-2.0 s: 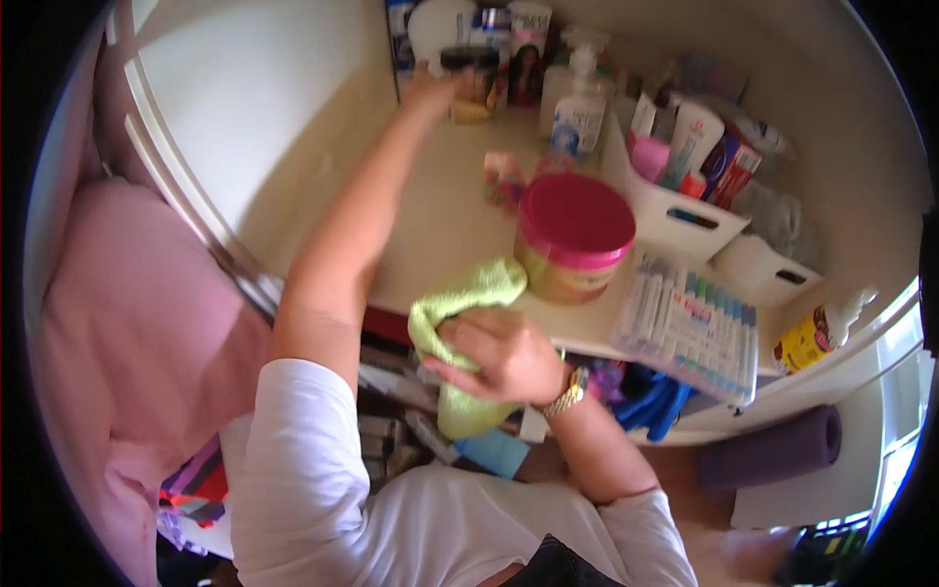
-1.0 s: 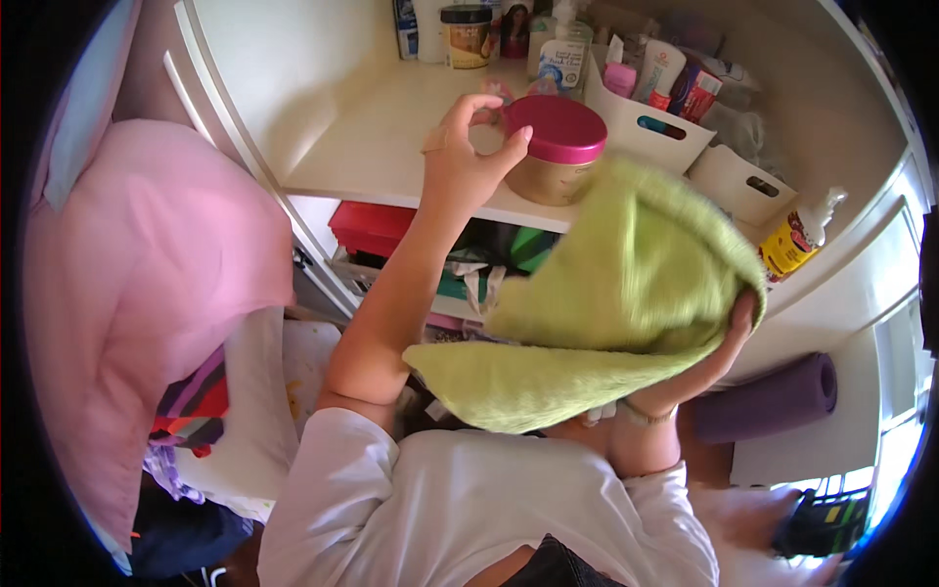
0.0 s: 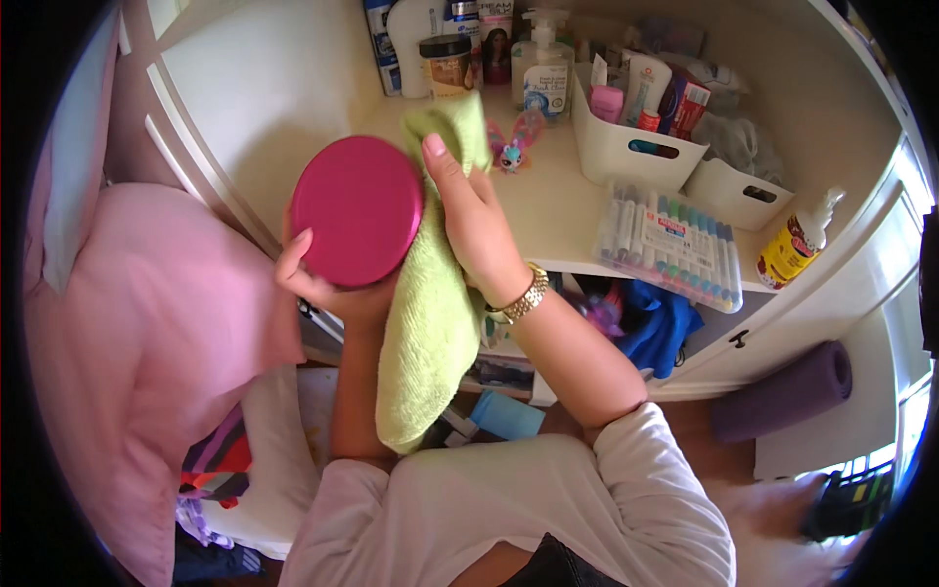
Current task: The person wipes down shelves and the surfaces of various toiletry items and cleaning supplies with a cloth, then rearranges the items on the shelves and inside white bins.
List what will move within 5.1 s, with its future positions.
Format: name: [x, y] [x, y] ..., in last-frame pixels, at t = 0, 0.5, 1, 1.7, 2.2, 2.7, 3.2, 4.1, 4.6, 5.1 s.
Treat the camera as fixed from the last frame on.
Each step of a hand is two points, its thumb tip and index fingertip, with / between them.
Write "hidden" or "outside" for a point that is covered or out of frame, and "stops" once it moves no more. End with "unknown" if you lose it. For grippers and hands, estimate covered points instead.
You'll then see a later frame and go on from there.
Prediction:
green cleaning cloth: [430, 301] [459, 272] [475, 246] [470, 245] [470, 242] [466, 243] [527, 272] [504, 512] [434, 538] [438, 570]
yellow tub with pink lid: [357, 213] [401, 79] [445, 110] stops
pink butterfly toy: [512, 147] [512, 147] [512, 147] [512, 147] [560, 160] [545, 163] stops
white fabric bin with packets: [397, 415] [397, 415] [397, 415] [397, 415] [397, 415] [397, 415] [397, 415] [411, 444] [402, 555] [416, 564]
left hand: [420, 233]/[304, 234] [411, 82]/[351, 75] [417, 55]/[402, 68] [488, 109]/[468, 93] [539, 160]/[537, 132] [491, 63]/[477, 34] [384, 340]/[352, 303] [397, 499]/[394, 497] outside outside
right hand: [430, 149]/[407, 146] [422, 246]/[459, 234] [455, 231]/[473, 206] [451, 244]/[469, 221] [456, 246]/[467, 219] [457, 241]/[467, 209] [594, 206]/[574, 191] [519, 475]/[500, 475] [468, 570]/[444, 550] outside

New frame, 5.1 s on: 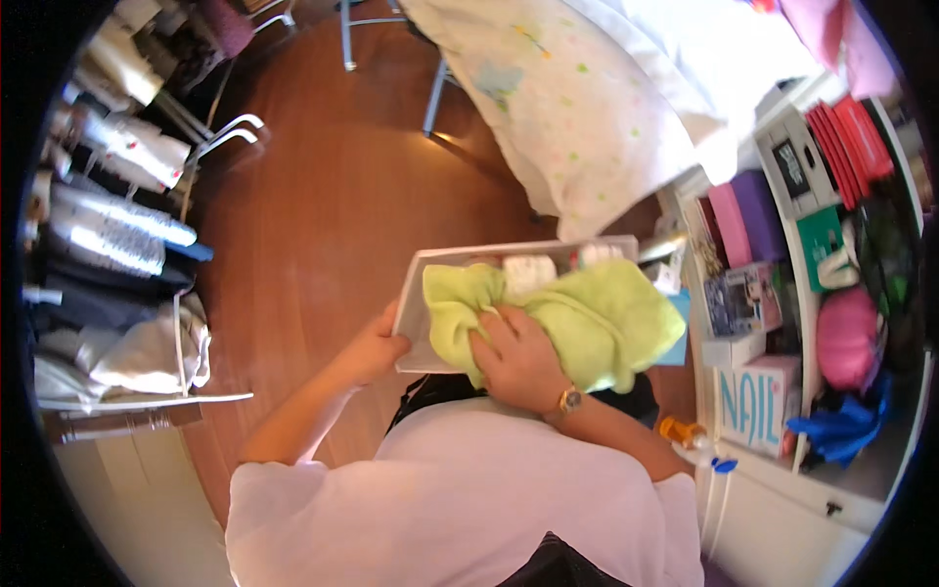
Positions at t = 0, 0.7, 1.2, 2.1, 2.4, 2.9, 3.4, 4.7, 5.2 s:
green cleaning cloth: [572, 320] [641, 323] [662, 361] [648, 458] [742, 435] [872, 357] [894, 322] [917, 329] [807, 370]
white fabric bin with packets: [506, 286] [539, 290] [563, 307] [707, 380] [769, 329] [899, 195] hidden hidden hidden
left hand: [404, 348]/[417, 294] [435, 336]/[448, 279] [448, 330]/[467, 266] [616, 474]/[773, 391] [715, 433]/[886, 279] unknown
right hand: [475, 362]/[484, 331] [683, 317]/[676, 305] [691, 343]/[673, 322] [778, 390]/[770, 362] [815, 391]/[812, 362] unknown

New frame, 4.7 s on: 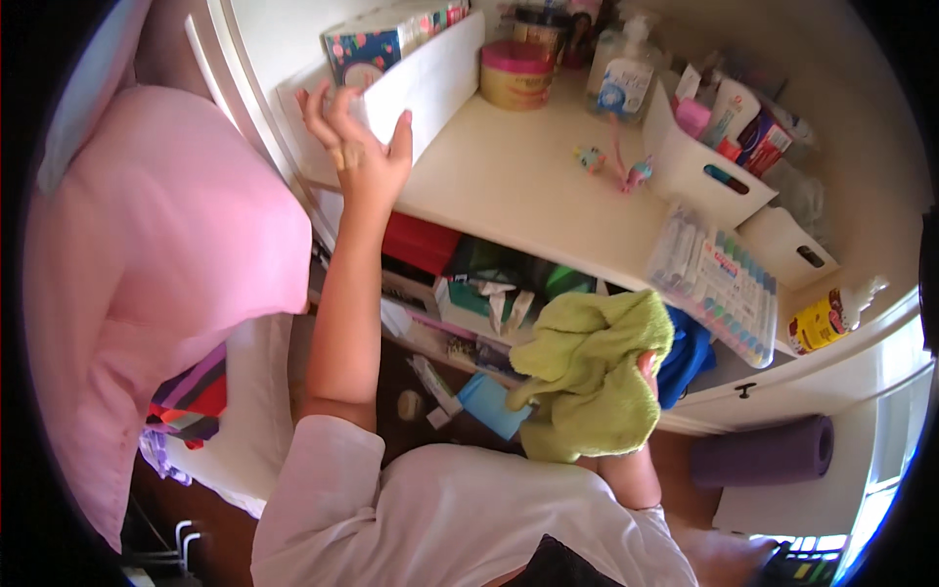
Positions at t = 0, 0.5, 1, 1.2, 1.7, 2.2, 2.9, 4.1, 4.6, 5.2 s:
green cleaning cloth: [590, 370] [546, 434] [500, 448] [440, 446] [452, 510] [501, 547] [553, 380] [545, 245] stops
white fabric bin with packets: [393, 91] hidden hidden hidden hidden [431, 76] stops
cream La Toja bottle: [409, 405] [409, 405] [405, 408] [381, 440] [387, 464] [459, 521] [501, 65] outside outside outside
left hand: [424, 108]/[367, 73] [420, 349]/[386, 330] [400, 401]/[383, 392] [383, 439]/[370, 423] [308, 450]/[324, 424] [448, 523]/[468, 493] [495, 210]/[468, 54] [469, 4]/outside outside outside
right hand: [670, 352]/[607, 302] [566, 410]/[548, 409] [522, 435]/[509, 424] [419, 488]/[414, 454] [455, 498]/[453, 449] [484, 555]/[495, 529] [527, 397]/[545, 362] [518, 255]/[535, 220] [522, 247]/[542, 219] [521, 243]/[539, 215]

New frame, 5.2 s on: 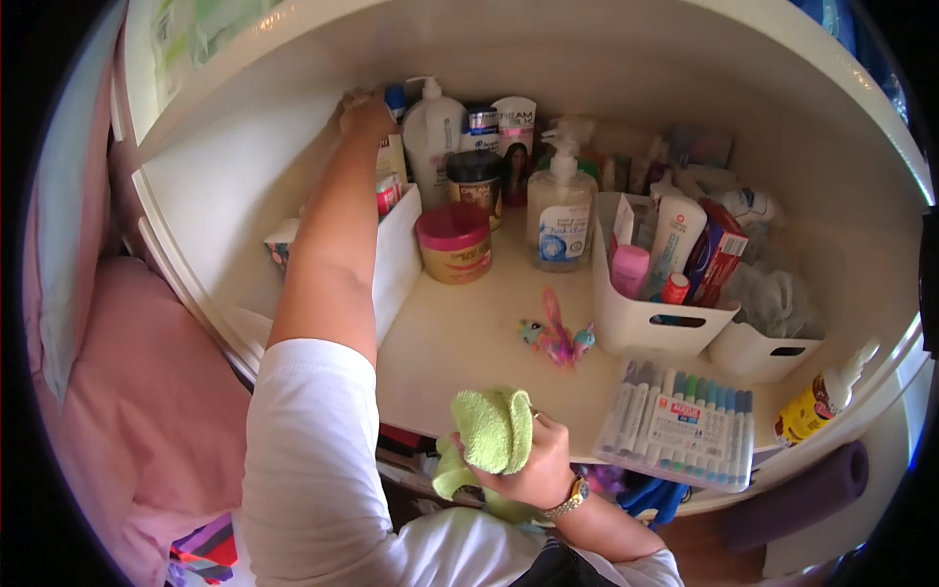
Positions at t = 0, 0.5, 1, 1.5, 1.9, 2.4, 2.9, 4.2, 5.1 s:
green cleaning cloth: [489, 437] [512, 436] [514, 548] [518, 570] outside outside outside [504, 432] [502, 430]
cream La Toja bottle: [390, 156] hidden hidden hidden hidden hidden hidden [372, 135] [372, 135]
tall white carton: hidden hidden [444, 552] [440, 556] outside outside outside [428, 135] [412, 161]
left hand: [396, 126]/[381, 88] [492, 160]/[484, 166] [455, 533]/[427, 512] [451, 558]/[432, 542] outside outside/[442, 579] outside/[474, 584] [442, 132]/[415, 106] [417, 144]/[409, 131]
right hand: [468, 442]/[479, 418] [501, 410]/[509, 392] [518, 564]/[525, 524] outside/[509, 566] outside/[483, 582] outside/[534, 576] outside [475, 454]/[474, 429] [481, 451]/[478, 422]

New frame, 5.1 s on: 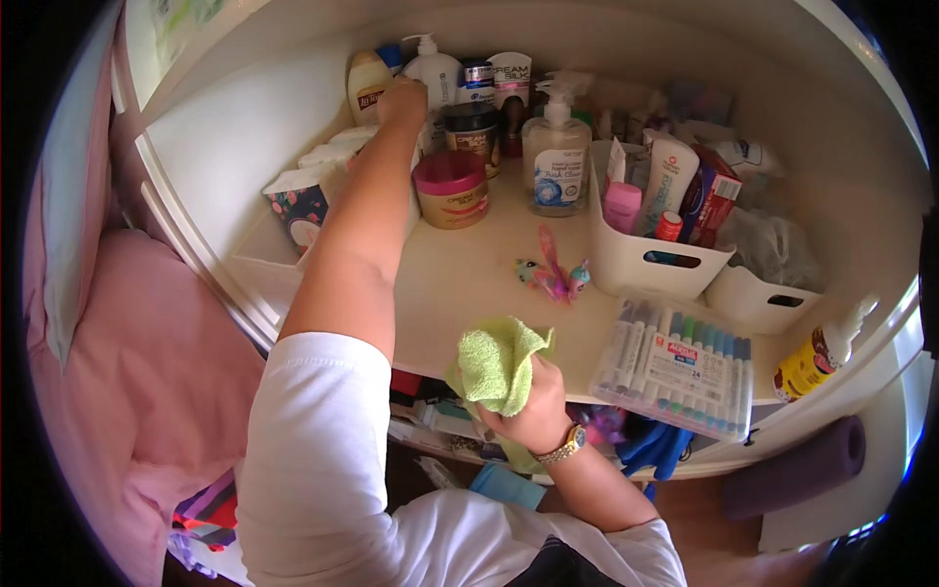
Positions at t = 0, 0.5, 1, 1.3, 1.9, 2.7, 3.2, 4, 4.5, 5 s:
green cleaning cloth: [499, 367] [496, 363] [500, 361] [510, 371] [524, 475] [447, 454] [510, 397] [505, 355] stops
black and white deodorant stick: hidden hidden hidden [469, 529] [469, 529] [410, 479] [399, 343] [421, 84] [432, 119] [438, 144]
left hand: [415, 101]/[408, 89] [415, 105]/[413, 90] [445, 103]/[426, 82] [428, 472]/[423, 460] [466, 495]/[449, 474] [436, 496]/[429, 463] [393, 319]/[385, 236] [431, 63]/[412, 54] [436, 96]/[419, 81] [426, 132]/[424, 112]
right hand: [478, 390]/[475, 358] [475, 384]/[478, 354] [475, 372]/[481, 348] [486, 346]/[492, 334] [518, 486]/[524, 460] [451, 487]/[453, 450] [466, 406]/[490, 385] [475, 381]/[492, 359] [474, 387]/[495, 362] [470, 390]/[498, 365]

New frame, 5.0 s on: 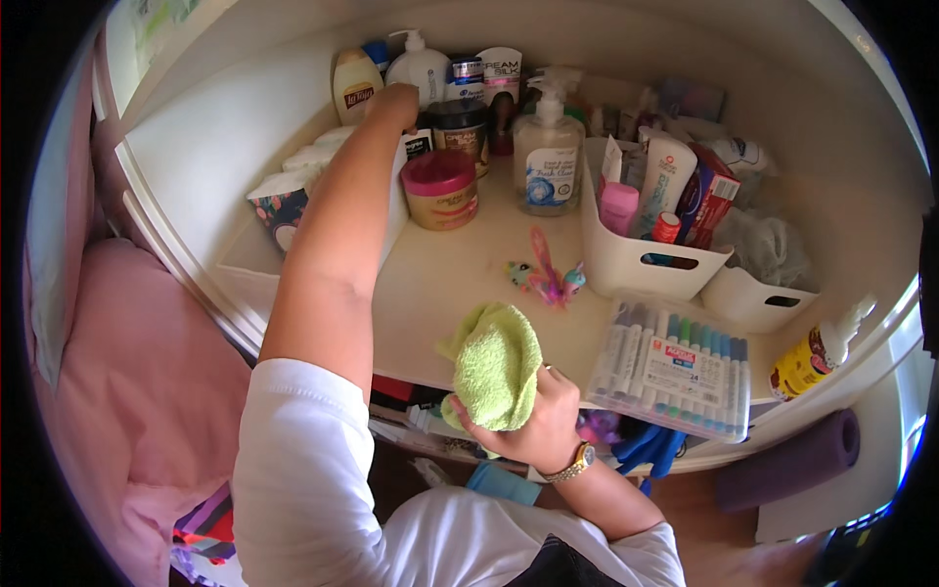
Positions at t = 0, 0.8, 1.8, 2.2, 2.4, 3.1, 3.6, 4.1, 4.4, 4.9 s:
green cleaning cloth: [494, 367] [516, 375] [468, 506] [473, 515] [503, 536] [499, 511] [484, 502] [762, 469] [702, 450] [534, 446]
white and green Ivory soap pack: [430, 473] [430, 473] [438, 487] [405, 507] [363, 457] [369, 259] [340, 243] [361, 256] stops
clear case of markers: [672, 368] [672, 368] [672, 368] [672, 368] [672, 368] [672, 368] [672, 368] [672, 368] [683, 368] [659, 382]
left hand: [404, 131]/[402, 109] [418, 109]/[406, 114] [459, 492]/[458, 488] [418, 510]/[385, 478] [339, 481]/[276, 386] [397, 203]/[364, 176] [418, 254]/[414, 215] [615, 394]/[567, 341] [624, 396]/[613, 356] [495, 489]/[498, 424]
right hand: [460, 401]/[487, 375] [483, 415]/[496, 381] [475, 529]/[472, 507] [487, 548]/[484, 518] [513, 570]/[514, 538] [502, 546]/[498, 511] [495, 538]/[494, 499] [800, 511]/[805, 455] [717, 439]/[732, 418] [530, 485]/[552, 428]

